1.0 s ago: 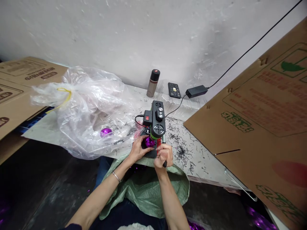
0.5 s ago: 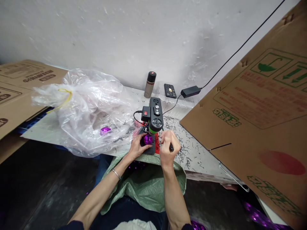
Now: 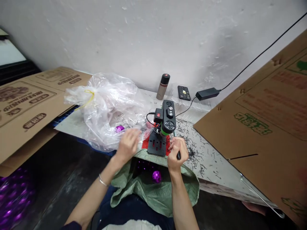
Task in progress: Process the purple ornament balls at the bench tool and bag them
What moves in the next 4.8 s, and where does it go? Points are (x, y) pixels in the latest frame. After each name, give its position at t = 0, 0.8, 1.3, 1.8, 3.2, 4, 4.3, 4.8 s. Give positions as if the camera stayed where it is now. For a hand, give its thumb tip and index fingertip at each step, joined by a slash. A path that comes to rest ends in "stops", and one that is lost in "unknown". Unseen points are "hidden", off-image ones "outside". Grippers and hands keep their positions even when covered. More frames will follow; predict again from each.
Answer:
shiny purple ornament ball: (120, 129) (136, 132) (145, 140) (154, 138) (159, 142) (159, 142) (159, 142) (157, 157)
black drill press lever handle: (178, 153) (180, 152) (184, 148) (185, 148) (177, 156) stops
left hand: (137, 139)/(140, 133) (131, 127)/(138, 128) (144, 137)/(146, 137) (157, 141)/(153, 134) (162, 146)/(158, 135) stops
right hand: (178, 142)/(170, 150) (178, 140)/(172, 150) (181, 135)/(175, 147) (181, 135)/(176, 146) (175, 146)/(168, 151) (174, 149)/(167, 153) (173, 149)/(166, 152) (176, 146)/(168, 152)

